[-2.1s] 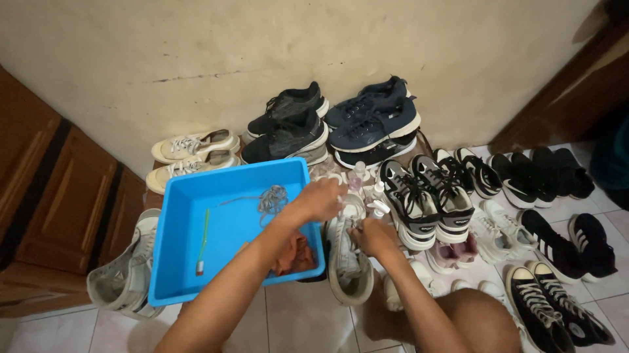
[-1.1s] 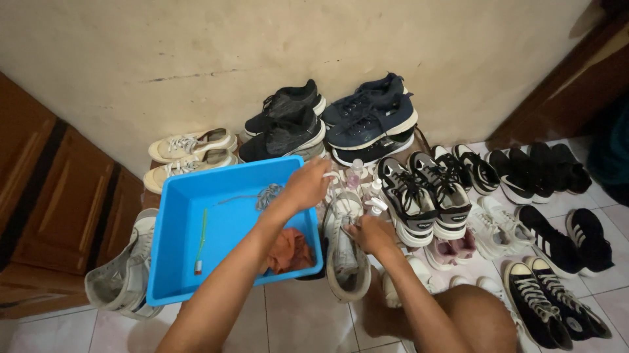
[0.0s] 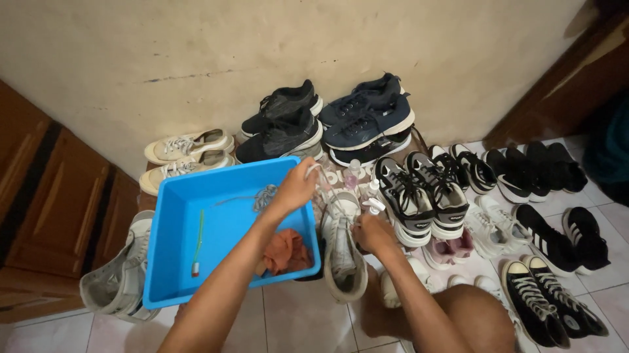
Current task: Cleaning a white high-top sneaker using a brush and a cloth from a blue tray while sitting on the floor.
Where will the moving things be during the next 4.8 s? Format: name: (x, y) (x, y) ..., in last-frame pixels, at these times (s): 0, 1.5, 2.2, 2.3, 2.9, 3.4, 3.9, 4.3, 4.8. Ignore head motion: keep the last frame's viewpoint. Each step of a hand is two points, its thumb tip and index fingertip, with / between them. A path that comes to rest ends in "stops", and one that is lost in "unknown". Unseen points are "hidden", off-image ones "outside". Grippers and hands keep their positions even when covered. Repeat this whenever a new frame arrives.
white shoelace: (327, 194) (355, 222) (372, 207) (366, 213) (356, 227) (343, 223) (350, 225) (348, 224) (354, 210)
left hand: (315, 172)/(319, 175) (341, 240)/(339, 228) (337, 233)/(340, 231) (341, 233)/(343, 233) (346, 239)/(341, 223) (337, 206)/(340, 208) (345, 223)/(339, 216) (344, 216)/(339, 215) (353, 200)/(342, 205)
right hand: (356, 228)/(358, 228) (361, 220)/(364, 217) (382, 209)/(383, 215) (375, 205)/(377, 212) (356, 211)/(360, 223) (354, 248)/(364, 231) (348, 245)/(363, 225) (351, 256)/(366, 249) (362, 249)/(364, 247)

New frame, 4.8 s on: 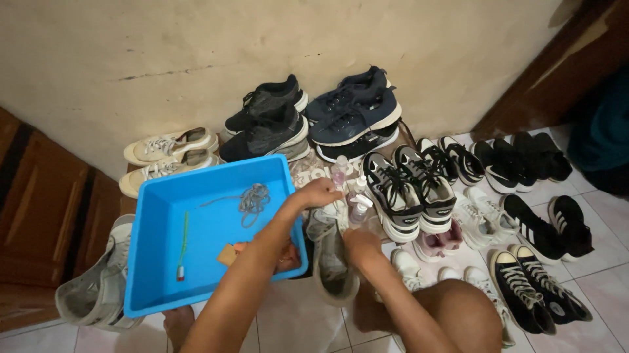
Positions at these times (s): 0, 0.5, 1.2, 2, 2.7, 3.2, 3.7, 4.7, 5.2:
white shoelace: (342, 206) (333, 181) (338, 174) (334, 186) (331, 204) (360, 175) (347, 204) (345, 177) (346, 213)
left hand: (341, 196)/(330, 201) (332, 165)/(329, 179) (343, 171)/(341, 173) (345, 245)/(339, 218) (341, 242)/(338, 238) (339, 244)/(334, 237) (332, 250)/(331, 237) (336, 247)/(334, 236) (331, 245)/(332, 237)
right hand: (351, 245)/(353, 242) (352, 245)/(355, 235) (332, 187)/(331, 188) (330, 164)/(328, 182) (339, 199)/(346, 210) (377, 145)/(367, 169) (359, 222)/(364, 226) (348, 178)/(350, 190) (351, 222)/(355, 232)

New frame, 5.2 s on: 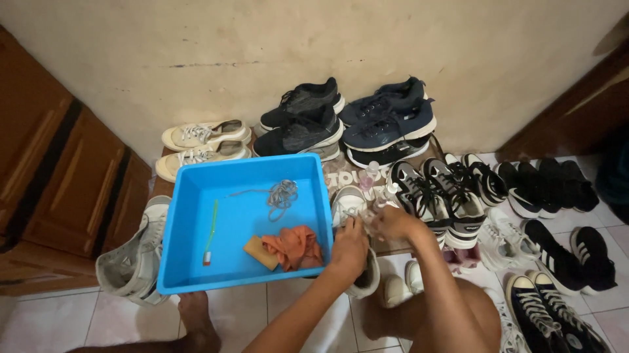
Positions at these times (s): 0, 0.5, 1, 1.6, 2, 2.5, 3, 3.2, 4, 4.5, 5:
white shoelace: (371, 216) (373, 185) (380, 174) (365, 208) (378, 181) (382, 176) (381, 187) (377, 203) (363, 210) (356, 212) (351, 208)
left hand: (351, 247)/(353, 238) (352, 247)/(356, 242) (352, 243)/(356, 240) (354, 247)/(358, 243) (352, 245)/(355, 245) (361, 249)/(363, 238) (368, 250)/(367, 227) (367, 253)/(366, 226) (369, 259)/(364, 239) (362, 254)/(364, 241) (357, 257)/(362, 239)
right hand: (375, 225)/(378, 236) (374, 194)/(370, 191) (381, 178)/(375, 179) (374, 210)/(376, 206) (377, 185)/(381, 193) (387, 173)/(392, 184) (388, 189)/(395, 188) (381, 199)/(394, 192) (370, 207)/(374, 203) (352, 216)/(358, 211) (347, 214)/(350, 217)

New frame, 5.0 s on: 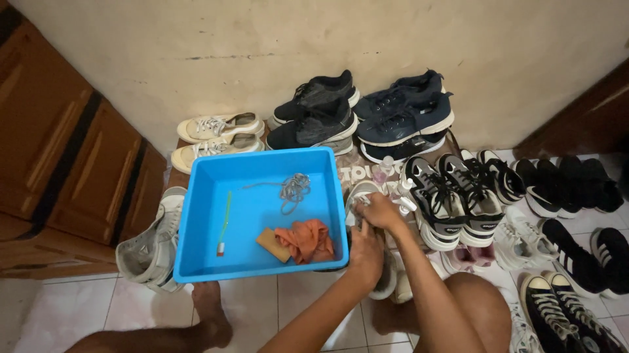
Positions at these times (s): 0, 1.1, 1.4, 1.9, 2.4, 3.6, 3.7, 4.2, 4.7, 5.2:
white shoelace: (361, 202) (255, 201) (262, 199) (260, 199) (268, 194) (271, 207) (270, 207) (267, 195) (274, 209) (265, 187)
left hand: (366, 251)/(372, 234) (259, 217)/(258, 202) (265, 226)/(261, 214) (265, 219)/(269, 215) (265, 206)/(257, 193) (260, 213)/(264, 204) (262, 213)/(261, 208) (261, 208)/(256, 197) (269, 211)/(268, 208) (263, 197)/(258, 188)
right hand: (357, 209)/(360, 211) (265, 186)/(259, 185) (286, 194)/(282, 179) (294, 198)/(291, 195) (303, 190)/(298, 177) (279, 215)/(273, 196) (280, 208)/(279, 203) (293, 184)/(283, 178) (281, 211)/(284, 211) (280, 178)/(281, 174)

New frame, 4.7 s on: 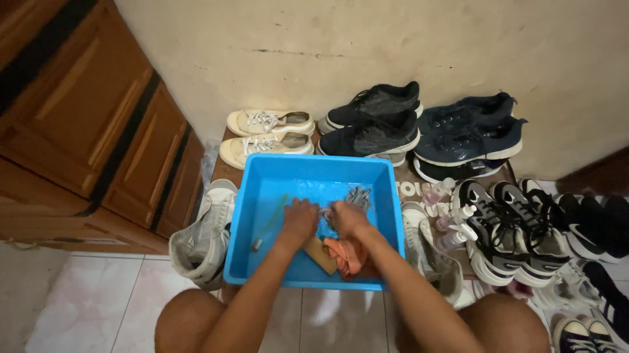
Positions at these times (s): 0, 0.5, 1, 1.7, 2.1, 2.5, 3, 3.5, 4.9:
white shoelace: (320, 214) (317, 191) (325, 212) (315, 190) (316, 198) (322, 200) (328, 204) (325, 175) (328, 201)
grey shoelace: (356, 201) (349, 196) (336, 215) (344, 207) (348, 195) (345, 187) (339, 208) (349, 203) (354, 190)
left hand: (316, 216)/(314, 212) (314, 201)/(308, 191) (317, 224)/(321, 213) (319, 230)/(324, 210) (318, 232)/(318, 227) (312, 214)/(314, 201) (314, 200)/(316, 202) (301, 175)/(304, 184) (321, 200)/(317, 201)
right hand: (330, 218)/(332, 219) (337, 185)/(336, 181) (332, 213)/(333, 217) (346, 227)/(346, 202) (356, 192)/(358, 199) (353, 198)/(346, 177) (342, 203)/(342, 204) (358, 163)/(363, 166) (363, 175)/(366, 180)

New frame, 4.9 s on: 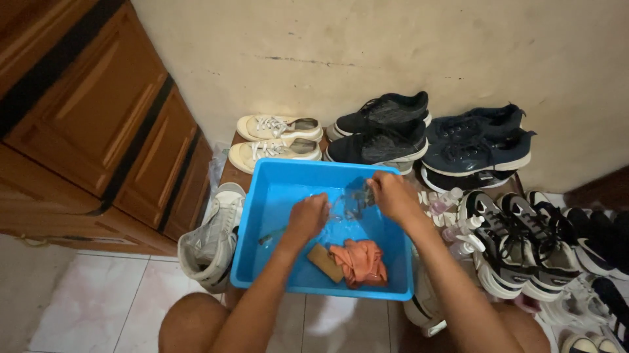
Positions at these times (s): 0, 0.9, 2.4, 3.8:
white shoelace: (334, 208) (329, 208) (318, 200) (316, 204)
grey shoelace: (361, 198) (345, 211) (356, 197) (351, 205)
left hand: (327, 207)/(322, 208) (326, 229)/(330, 220) (319, 205)/(319, 198) (326, 254)/(316, 242)
right hand: (370, 183)/(372, 188) (354, 207)/(361, 216) (361, 199)/(354, 195) (366, 254)/(358, 242)

